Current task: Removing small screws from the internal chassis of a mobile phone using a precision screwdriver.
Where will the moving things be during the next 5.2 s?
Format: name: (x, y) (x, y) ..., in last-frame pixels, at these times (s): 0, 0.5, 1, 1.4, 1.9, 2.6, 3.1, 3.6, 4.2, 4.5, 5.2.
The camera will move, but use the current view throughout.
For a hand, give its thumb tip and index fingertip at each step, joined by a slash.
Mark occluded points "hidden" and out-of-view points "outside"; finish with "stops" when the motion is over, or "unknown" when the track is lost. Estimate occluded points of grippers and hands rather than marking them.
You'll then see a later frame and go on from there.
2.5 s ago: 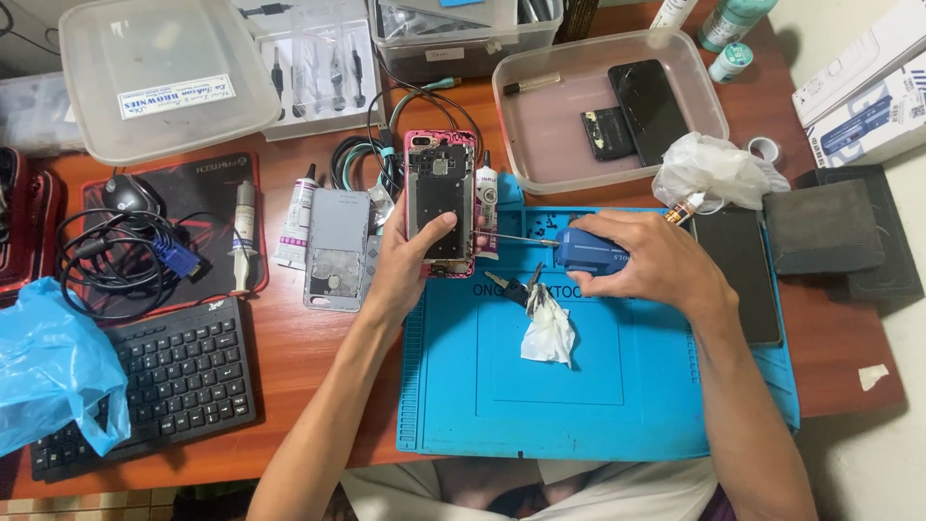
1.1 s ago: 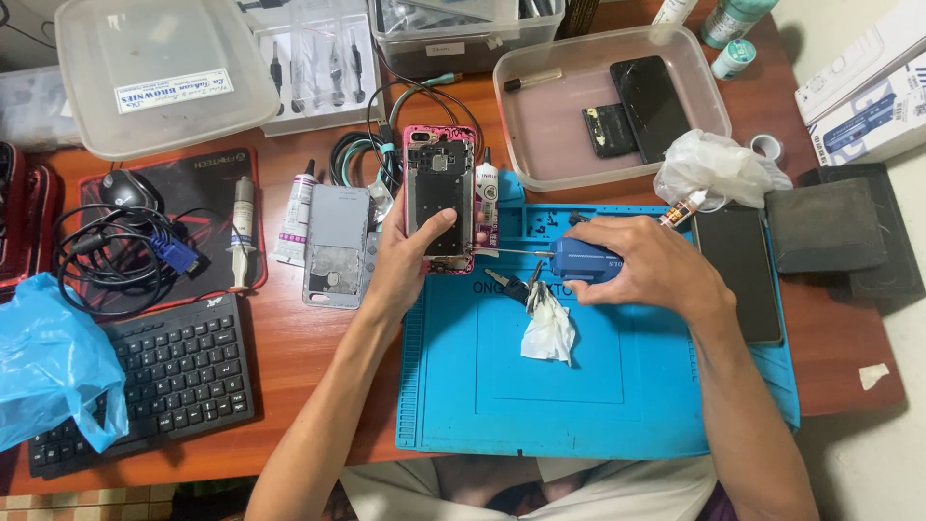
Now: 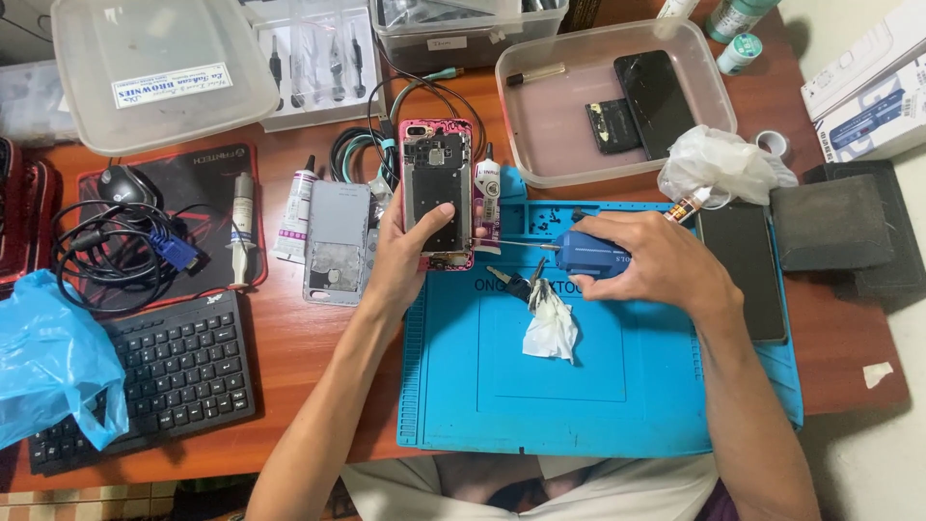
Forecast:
left hand: (458, 205)/(445, 173) (454, 206)/(443, 174) (456, 208)/(441, 172) (454, 211)/(441, 173) (454, 207)/(444, 174) (452, 205)/(439, 170) (455, 205)/(445, 171) (455, 200)/(446, 170) (437, 194)/(436, 170) (441, 200)/(441, 175) (433, 194)/(430, 168)

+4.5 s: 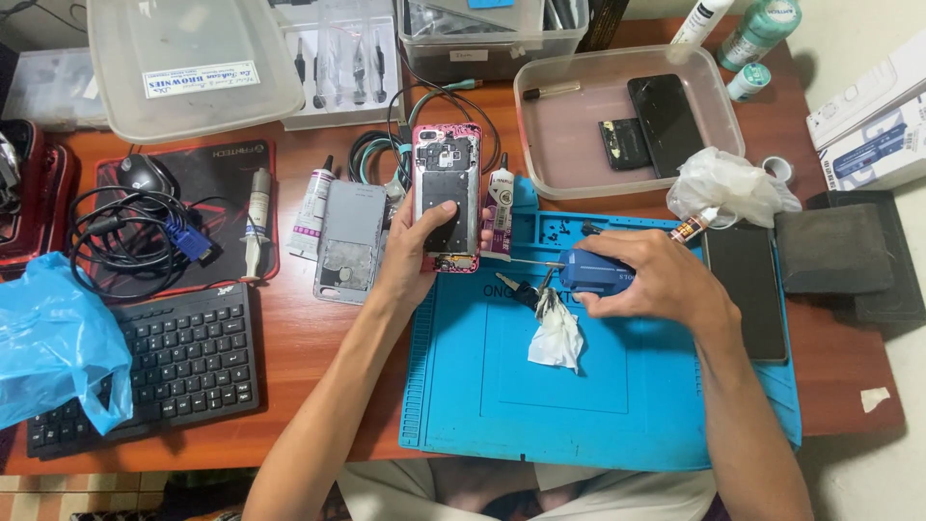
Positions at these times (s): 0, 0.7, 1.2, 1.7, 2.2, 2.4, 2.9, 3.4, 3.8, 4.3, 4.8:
pink phone chassis: (446, 197) (445, 194) (445, 194) (437, 185) (520, 261) (529, 271) (562, 292) stops
blue electric screwdriver: (596, 272) (595, 273) (595, 272) (592, 247) (562, 283) (570, 281) (586, 289) (594, 291) (606, 281) (619, 286) (622, 285)
left hand: (462, 203)/(462, 179) (454, 198)/(451, 172) (458, 199)/(452, 171) (441, 195)/(432, 166) (522, 273)/(528, 217) (510, 264)/(519, 220) (494, 265)/(495, 265) (483, 262)/(484, 266) (492, 257)/(493, 263) (496, 261)/(496, 266) (499, 261)/(498, 267)
right hand: (569, 306)/(575, 254) (570, 308)/(574, 255) (571, 309)/(575, 255) (568, 273)/(569, 233) (555, 295)/(527, 278) (565, 290)/(525, 274) (571, 300)/(548, 273) (570, 316)/(556, 277) (585, 301)/(573, 262) (605, 307)/(582, 262) (613, 302)/(585, 268)

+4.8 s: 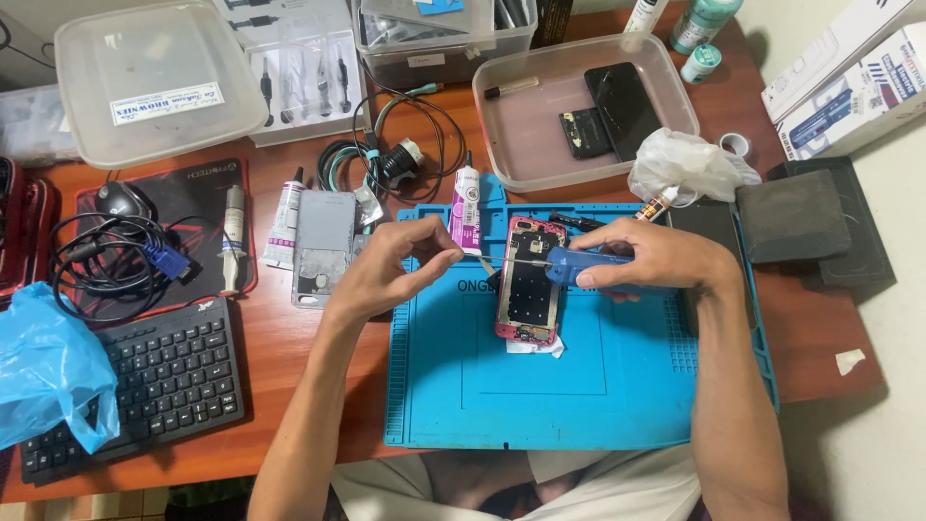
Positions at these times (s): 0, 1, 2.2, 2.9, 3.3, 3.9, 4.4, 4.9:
pink phone chassis: (531, 281) (531, 281) (531, 281) (536, 281) (512, 235) (493, 220) (451, 226) (452, 226)
blue electric screwdriver: (584, 269) (593, 246) (608, 223) (617, 216) (640, 194) (580, 225) (557, 226) (554, 229)
left hand: (459, 254)/(460, 260) (422, 218)/(428, 219) (492, 221)/(491, 219) (547, 280)/(528, 199) (500, 234)/(492, 196) (446, 208)/(483, 199) (457, 231)/(445, 166) (459, 238)/(450, 165)
right hand: (573, 285)/(550, 257) (572, 276)/(566, 231) (583, 244)/(588, 212) (594, 235)/(602, 204) (616, 184)/(615, 184) (572, 201)/(548, 211) (533, 248)/(535, 222) (531, 243)/(540, 213)

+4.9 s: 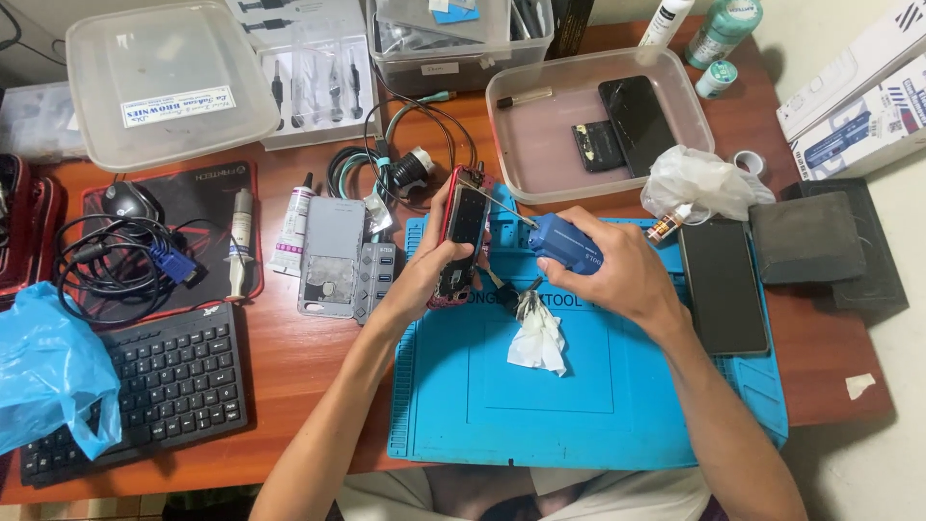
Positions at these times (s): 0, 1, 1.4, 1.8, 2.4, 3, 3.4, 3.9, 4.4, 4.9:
blue electric screwdriver: (566, 245) (571, 247) (573, 248) (570, 253) (572, 254) (572, 253) (571, 255) (571, 259) stops
left hand: (469, 252)/(461, 177) (470, 259)/(466, 180) (460, 231)/(467, 178) (410, 211)/(466, 179) (406, 210)/(465, 180) (407, 212)/(462, 177) (408, 214)/(458, 174) (404, 214)/(456, 174) stops
right hand: (542, 258)/(552, 228) (545, 266)/(558, 236) (545, 268)/(557, 236) (545, 270)/(557, 239) (547, 276)/(558, 243) (548, 274)/(560, 238) (547, 276)/(560, 240) (547, 283)/(556, 245) (547, 289)/(557, 247) (546, 292)/(553, 251)

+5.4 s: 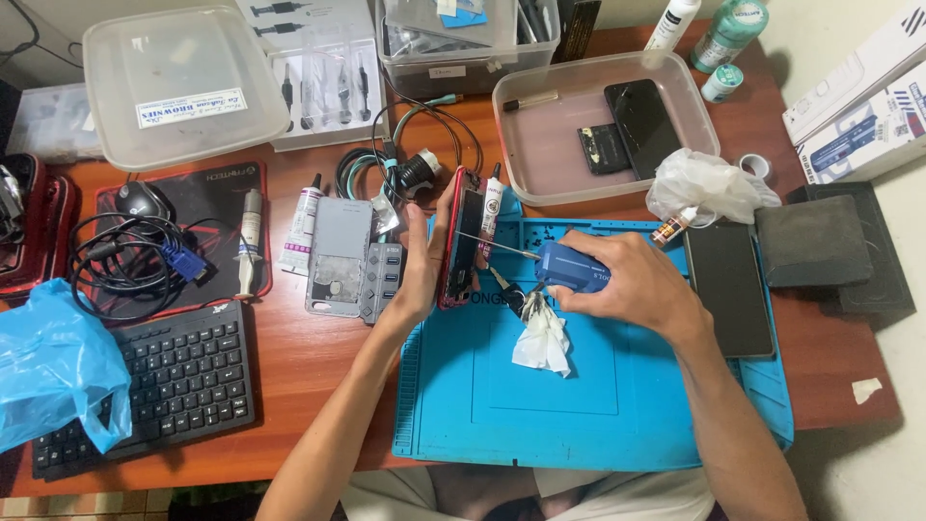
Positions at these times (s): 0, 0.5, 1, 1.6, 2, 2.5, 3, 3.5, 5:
pink phone chassis: (460, 239) (461, 240) (463, 239) (460, 239) (462, 239) (463, 241) (465, 242) (464, 240) (441, 225)
left hand: (405, 212)/(463, 176) (406, 212)/(462, 177) (408, 214)/(465, 174) (407, 213)/(464, 176) (408, 214)/(467, 176) (407, 213)/(470, 180) (401, 210)/(474, 185) (401, 210)/(470, 184) (383, 222)/(414, 169)

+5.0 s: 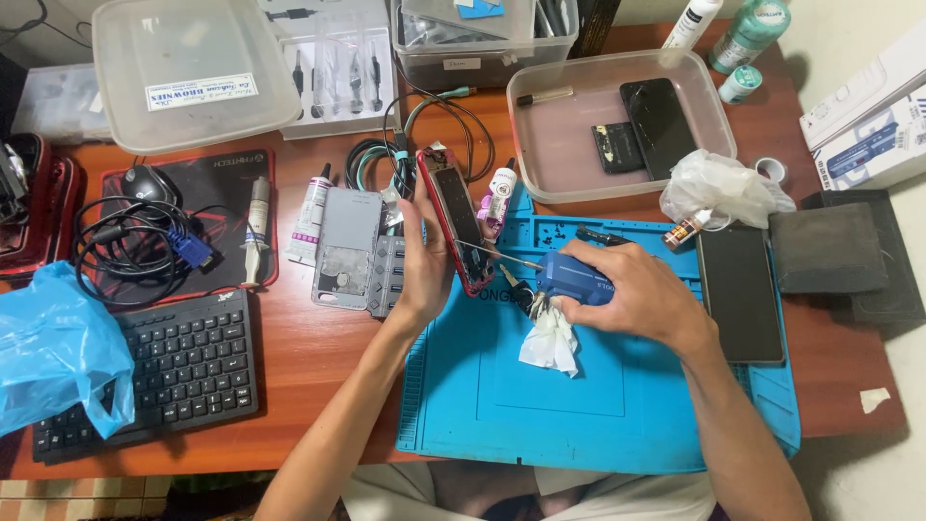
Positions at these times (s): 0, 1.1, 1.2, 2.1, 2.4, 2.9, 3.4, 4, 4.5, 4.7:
pink phone chassis: (454, 220) (477, 245) (477, 245) (476, 244) (470, 239) (480, 210) (477, 193) (468, 187) stops
blue electric screwdriver: (577, 279) (572, 264) (571, 268) (573, 266) (576, 259) (583, 263) (591, 268) stops
left hand: (396, 215)/(428, 162) (454, 203)/(521, 231) (454, 205)/(520, 233) (455, 205)/(521, 231) (420, 188)/(508, 215) (454, 215)/(442, 190) (415, 189)/(422, 177) (409, 188)/(413, 164) stops
right hand: (552, 307)/(556, 265) (551, 289)/(556, 248) (549, 294)/(554, 252) (555, 287)/(559, 250) (554, 282)/(564, 239) (563, 287)/(574, 244) (569, 295)/(577, 248) (575, 287)/(585, 247) (570, 290)/(584, 247) (569, 291)/(583, 246)

